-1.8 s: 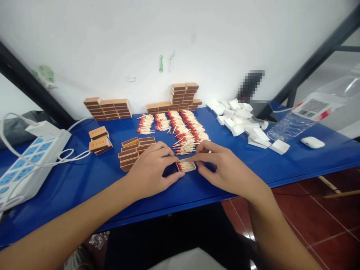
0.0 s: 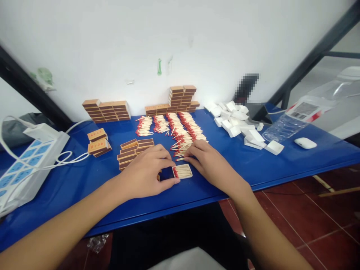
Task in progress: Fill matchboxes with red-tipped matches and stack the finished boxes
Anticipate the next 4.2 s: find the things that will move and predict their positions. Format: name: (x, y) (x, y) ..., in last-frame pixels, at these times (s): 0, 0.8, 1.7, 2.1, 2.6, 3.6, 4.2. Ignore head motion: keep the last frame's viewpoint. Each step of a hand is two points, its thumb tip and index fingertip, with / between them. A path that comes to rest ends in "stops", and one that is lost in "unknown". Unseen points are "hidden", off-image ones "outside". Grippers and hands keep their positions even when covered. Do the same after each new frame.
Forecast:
small bunch of red-tipped matches: (181, 159) (182, 159) (181, 161) (184, 165) (182, 167) hidden hidden
right hand: (186, 156)/(186, 161) (192, 154)/(193, 158) (186, 158)/(187, 162) (189, 163)/(192, 166) (186, 165)/(187, 167) (187, 158)/(180, 156) (191, 157)/(190, 159)

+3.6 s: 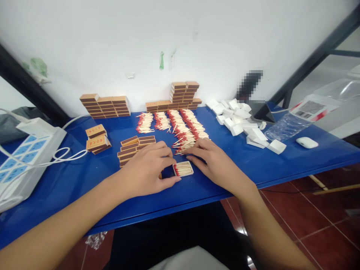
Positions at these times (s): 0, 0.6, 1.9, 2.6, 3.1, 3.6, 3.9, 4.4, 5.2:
orange matchbox sleeve: hidden hidden hidden hidden hidden hidden (152, 187) (159, 170) (163, 163)
orange matchbox sleeve: hidden hidden hidden hidden hidden hidden (153, 166) (153, 159) (153, 159)
small bunch of red-tipped matches: hidden (187, 157) (185, 161) (182, 164) hidden hidden hidden hidden hidden
left hand: (181, 177)/(176, 168) (180, 177)/(176, 167) (181, 177)/(176, 167) (180, 177)/(175, 168) (180, 177)/(176, 167) (180, 176)/(177, 165) (166, 181)/(154, 171) (169, 182)/(160, 170) (174, 175)/(168, 162)
right hand: (190, 155)/(182, 154) (193, 155)/(192, 157) (191, 160)/(193, 162) (188, 163)/(188, 168) (186, 163)/(184, 166) (187, 162)/(186, 164) (187, 177)/(186, 164) (189, 172)/(191, 164) (187, 174)/(186, 161)

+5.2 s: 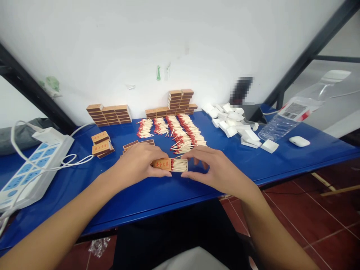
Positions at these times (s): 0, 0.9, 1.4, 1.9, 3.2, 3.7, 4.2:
white matchbox tray: (178, 165) (180, 149) hidden hidden hidden hidden hidden
orange matchbox sleeve: (162, 164) (171, 146) (170, 155) (88, 120) hidden hidden (96, 136)
left hand: (172, 175)/(167, 163) (179, 155)/(171, 132) (177, 162)/(175, 139) (104, 118)/(86, 118) unknown
right hand: (183, 173)/(182, 162) (180, 160)/(182, 143) (175, 162)/(175, 150) (174, 161)/(173, 156) (177, 159)/(176, 161) stops

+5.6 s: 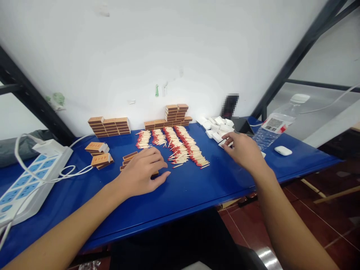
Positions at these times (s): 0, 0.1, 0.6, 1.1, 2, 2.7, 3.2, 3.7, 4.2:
white matchbox tray: (223, 143) (224, 144) (204, 164) (191, 183) (185, 183) (183, 182) stops
small bunch of red-tipped matches: hidden hidden hidden (205, 165) (203, 169) (184, 186) hidden hidden hidden
left hand: (169, 172)/(167, 170) (169, 172)/(167, 170) (176, 180)/(179, 164) (184, 193)/(185, 185) (181, 190)/(179, 180) stops
right hand: (225, 144)/(222, 139) (223, 145)/(222, 141) (211, 171)/(211, 175) (209, 166)/(207, 164) (207, 166)/(208, 171) (188, 181)/(186, 184) (208, 162)/(205, 161) (211, 164)/(213, 167) (209, 166)/(211, 170)

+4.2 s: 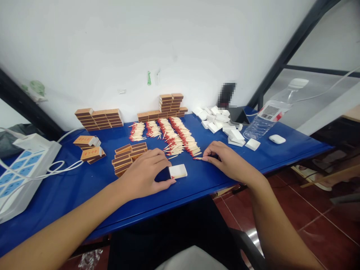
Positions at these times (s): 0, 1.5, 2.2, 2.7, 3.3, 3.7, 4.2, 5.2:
small bunch of red-tipped matches: (199, 158) (177, 175) (177, 174) hidden hidden hidden hidden hidden
small bunch of red-tipped matches: hidden hidden hidden (196, 154) (196, 155) (196, 157) (196, 157) (177, 171)
right hand: (203, 157)/(205, 161) (183, 169)/(183, 172) (184, 169)/(183, 173) (201, 153)/(200, 154) (201, 153)/(199, 155) (200, 155)/(200, 158) (201, 155)/(201, 159) (180, 169)/(179, 172)

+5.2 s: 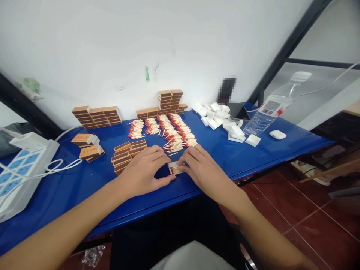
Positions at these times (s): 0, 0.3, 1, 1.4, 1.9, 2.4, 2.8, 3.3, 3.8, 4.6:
small bunch of red-tipped matches: hidden hidden (195, 151) (196, 152) (195, 153) (193, 155) (182, 163) (181, 164) (182, 163) (178, 166)
right hand: (179, 166)/(178, 169) (198, 149)/(195, 151) (201, 149)/(199, 151) (201, 151)/(200, 154) (200, 151)/(199, 154) (198, 154)/(198, 155) (188, 161)/(189, 163) (186, 162)/(185, 165) (187, 162)/(187, 165) (184, 163)/(184, 167)

